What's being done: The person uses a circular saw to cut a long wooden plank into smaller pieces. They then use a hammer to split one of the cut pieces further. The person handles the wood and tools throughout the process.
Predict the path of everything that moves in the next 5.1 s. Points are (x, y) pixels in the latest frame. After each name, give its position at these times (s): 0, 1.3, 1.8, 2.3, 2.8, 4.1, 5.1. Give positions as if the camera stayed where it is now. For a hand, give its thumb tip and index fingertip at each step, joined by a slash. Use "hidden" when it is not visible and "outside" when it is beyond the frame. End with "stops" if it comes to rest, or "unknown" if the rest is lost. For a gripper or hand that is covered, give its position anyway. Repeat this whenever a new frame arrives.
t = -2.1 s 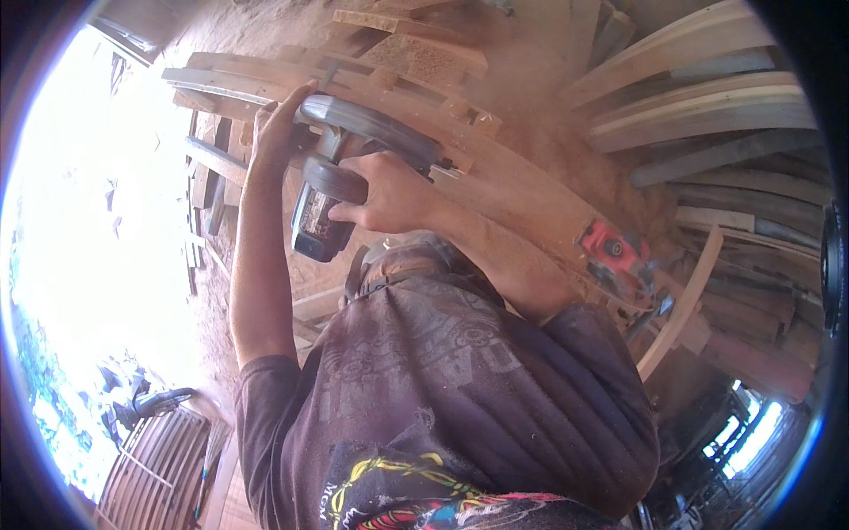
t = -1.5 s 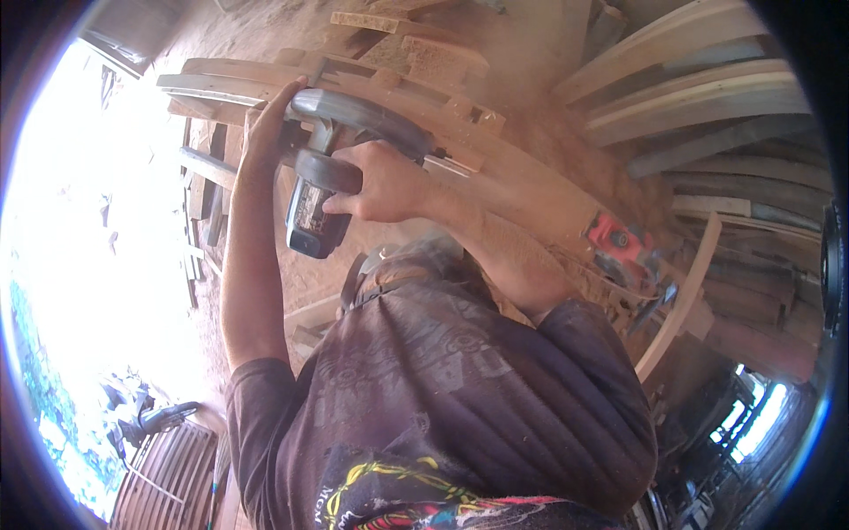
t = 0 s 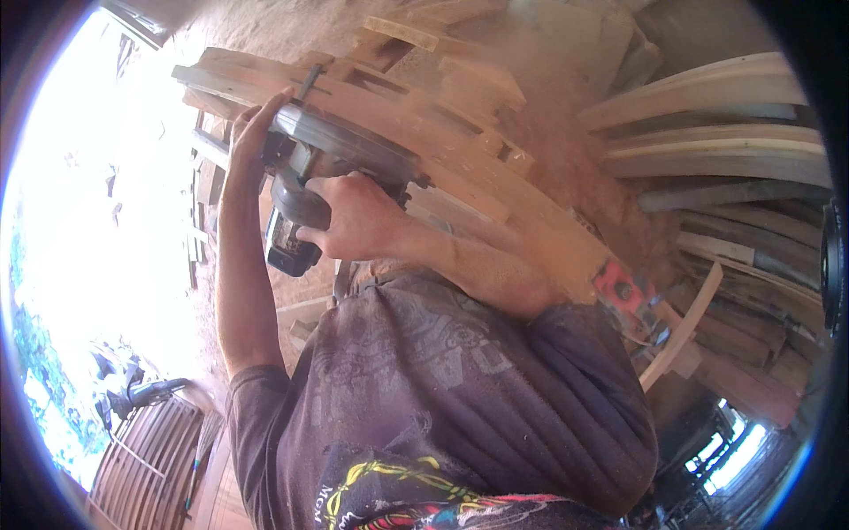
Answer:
teal circular saw with wooden guide fence: (316, 172) (318, 176) (322, 165) (314, 165) (313, 160) (300, 149) (287, 138)
left hand: (290, 92)/(288, 112) (286, 93)/(268, 108) (300, 87)/(269, 106) (294, 85)/(286, 107) (293, 79)/(269, 99) (281, 76)/(266, 93) (272, 72)/(270, 79)
right hand: (304, 234)/(312, 195) (304, 227)/(305, 197) (310, 216)/(307, 195) (303, 209)/(303, 189) (300, 209)/(302, 189) (279, 195)/(287, 182) (277, 179)/(277, 164)

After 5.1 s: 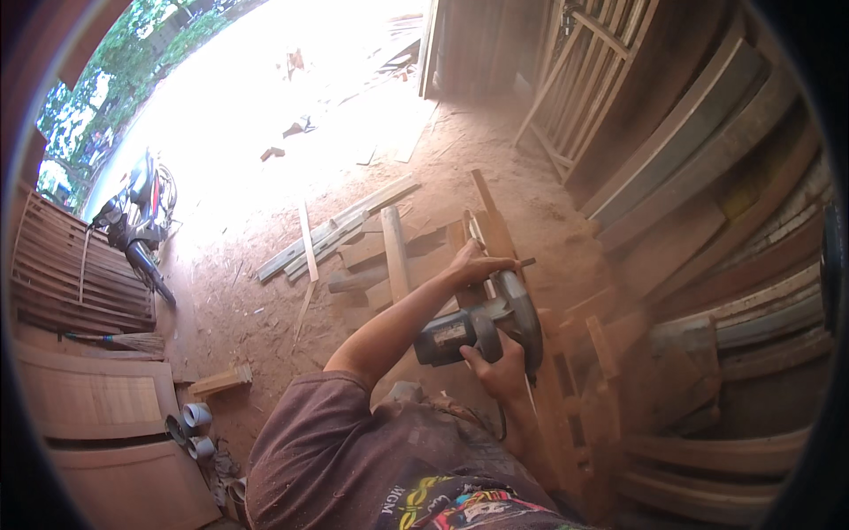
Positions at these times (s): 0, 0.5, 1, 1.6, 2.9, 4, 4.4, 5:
teal circular saw with wooden guide fence: (486, 323) (486, 316) (482, 307) (467, 303) (455, 281) (440, 270) (438, 266) (468, 332)
left hand: (514, 267)/(501, 262) (515, 261)/(494, 246) (508, 247)/(482, 222) (504, 247)/(472, 226) (482, 226)/(470, 238) (468, 213)/(457, 223) (468, 211)/(454, 218) (508, 259)/(493, 227)
right hand: (465, 349)/(471, 337) (465, 341)/(473, 333) (461, 329)/(468, 317) (448, 325)/(460, 311) (424, 306)/(440, 294) (411, 292)/(429, 283) (407, 284)/(424, 277) (442, 372)/(457, 352)

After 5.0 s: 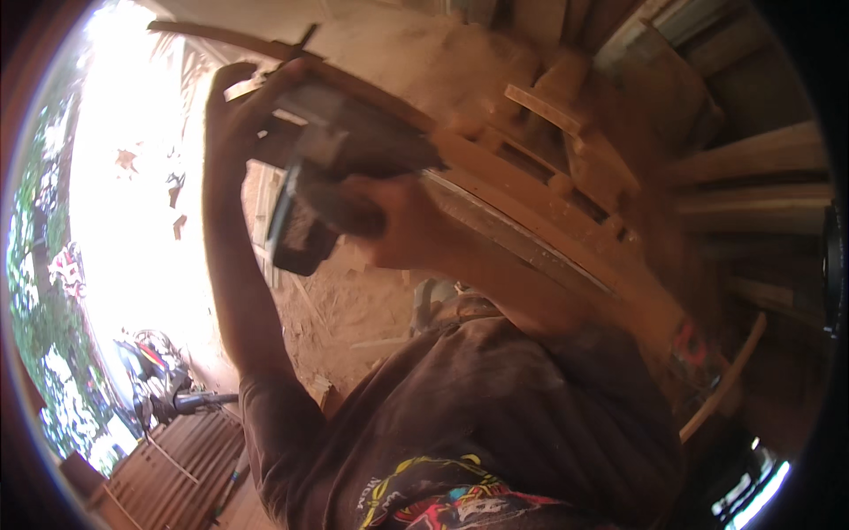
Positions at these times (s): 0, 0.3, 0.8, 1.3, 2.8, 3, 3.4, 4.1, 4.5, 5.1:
teal circular saw with wooden guide fence: (332, 166) (520, 212) (695, 298) (715, 340) (717, 377) (719, 363) (718, 339) (701, 359) (647, 364) (648, 365)
long wooden plank: (478, 219) (478, 219) (504, 237) (548, 253) (499, 239) (488, 200) (509, 213) (478, 165) stops
left hand: (287, 73)/(265, 70) (412, 71)/(390, 64) (502, 236)/(501, 200) (566, 254)/(553, 224) (541, 270)/(487, 225) (537, 260)/(472, 233) (599, 281)/(538, 272) (551, 177)/(466, 188) (724, 354)/(722, 322) (704, 339)/(705, 325)
right hand: (348, 226)/(339, 194) (548, 262)/(557, 227) (694, 324)/(699, 314) (709, 362)/(715, 353) (723, 393)/(727, 379) (724, 378)/(727, 366) (726, 355)/(730, 342) (701, 382)/(704, 361) (648, 392)/(653, 368) (647, 397)/(653, 384)

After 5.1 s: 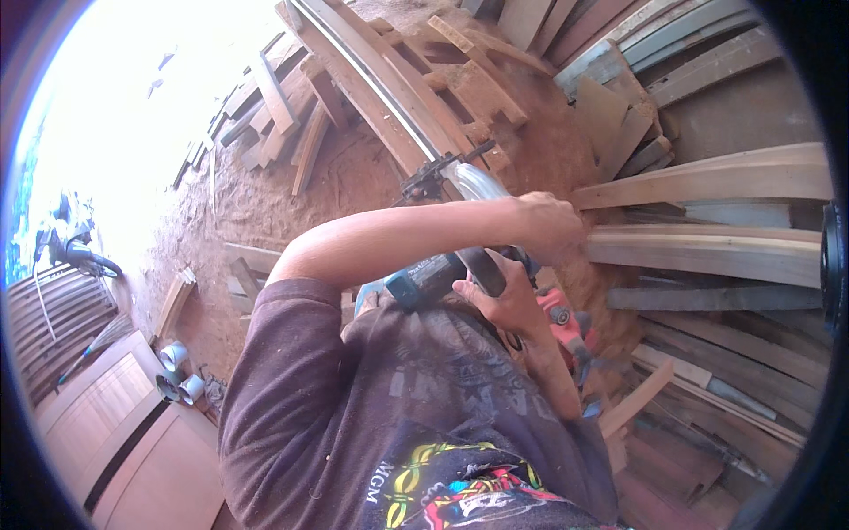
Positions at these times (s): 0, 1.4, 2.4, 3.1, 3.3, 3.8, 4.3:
teal circular saw with wooden guide fence: (467, 252) (450, 222) (438, 209) (427, 198) (425, 196) (424, 188) (425, 182)
left hand: (545, 254)/(551, 247) (464, 139)/(403, 125) (449, 127)/(390, 111) (437, 117)/(382, 102) (436, 114)/(381, 101) (438, 110)/(382, 96) (443, 106)/(386, 94)
right hand: (458, 284)/(468, 272) (443, 265)/(452, 254) (426, 247)/(433, 229) (414, 230)/(424, 220) (412, 227)/(421, 215) (413, 223)/(419, 208) (417, 221)/(426, 212)

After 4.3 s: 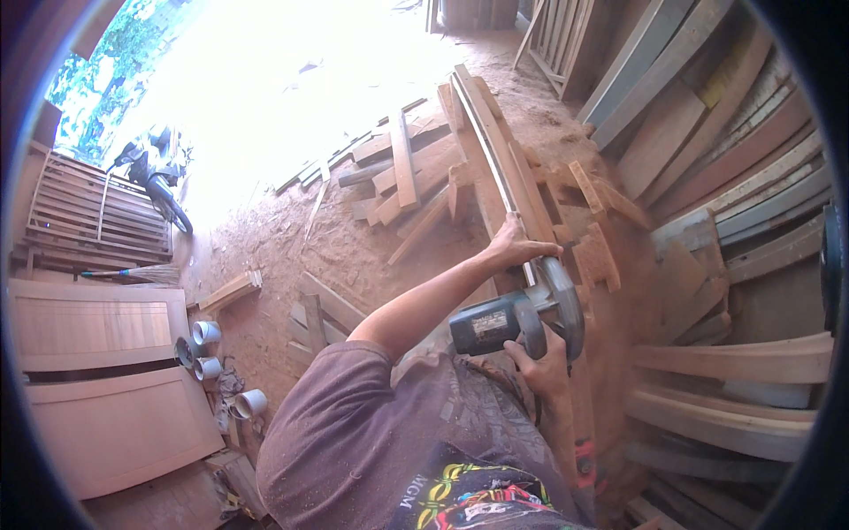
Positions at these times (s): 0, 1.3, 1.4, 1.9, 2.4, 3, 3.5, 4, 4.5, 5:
teal circular saw with wooden guide fence: (523, 313) (519, 309) (518, 308) (513, 305) (515, 297) (506, 288) (509, 284) (495, 274) (488, 276) (488, 260)
left hand: (557, 251)/(512, 217) (553, 241)/(509, 216) (554, 241)/(511, 217) (546, 235)/(503, 208) (545, 231)/(506, 202) (539, 222)/(510, 208) (527, 209)/(520, 221) (496, 224)/(501, 201) (488, 228)/(494, 203) (486, 214)/(489, 184)
right hand: (509, 345)/(517, 340) (502, 338)/(513, 331) (502, 337)/(511, 328) (495, 334)/(506, 315) (490, 332)/(507, 309) (487, 325)/(500, 304) (486, 317)/(496, 300) (476, 311)/(490, 292) (471, 307)/(486, 292) (470, 288)/(482, 276)

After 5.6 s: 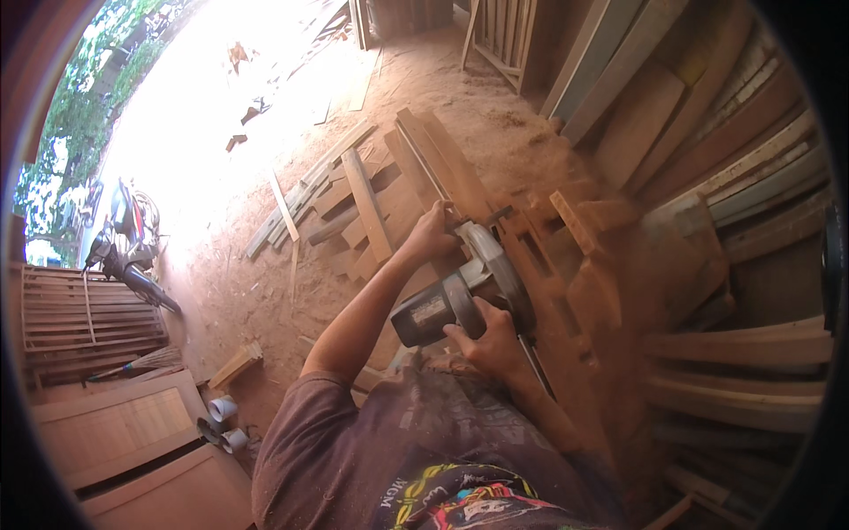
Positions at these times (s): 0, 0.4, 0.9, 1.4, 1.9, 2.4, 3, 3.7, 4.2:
teal circular saw with wooden guide fence: (464, 289) (461, 277) (459, 266) (453, 255) (449, 247) (447, 236) (441, 225) (434, 212) (432, 202)
left hand: (458, 239)/(450, 206) (456, 230)/(447, 198) (455, 223)/(446, 187) (445, 213)/(439, 178) (441, 205)/(434, 171) (436, 196)/(431, 165) (440, 189)/(429, 158) (435, 177)/(423, 148) (429, 171)/(420, 144)
right hand: (447, 327)/(457, 311) (443, 314)/(452, 299) (443, 299)/(449, 285) (437, 286)/(443, 275) (432, 275)/(437, 263) (429, 263)/(433, 249) (422, 247)/(429, 238) (415, 231)/(421, 219) (411, 218)/(417, 213)

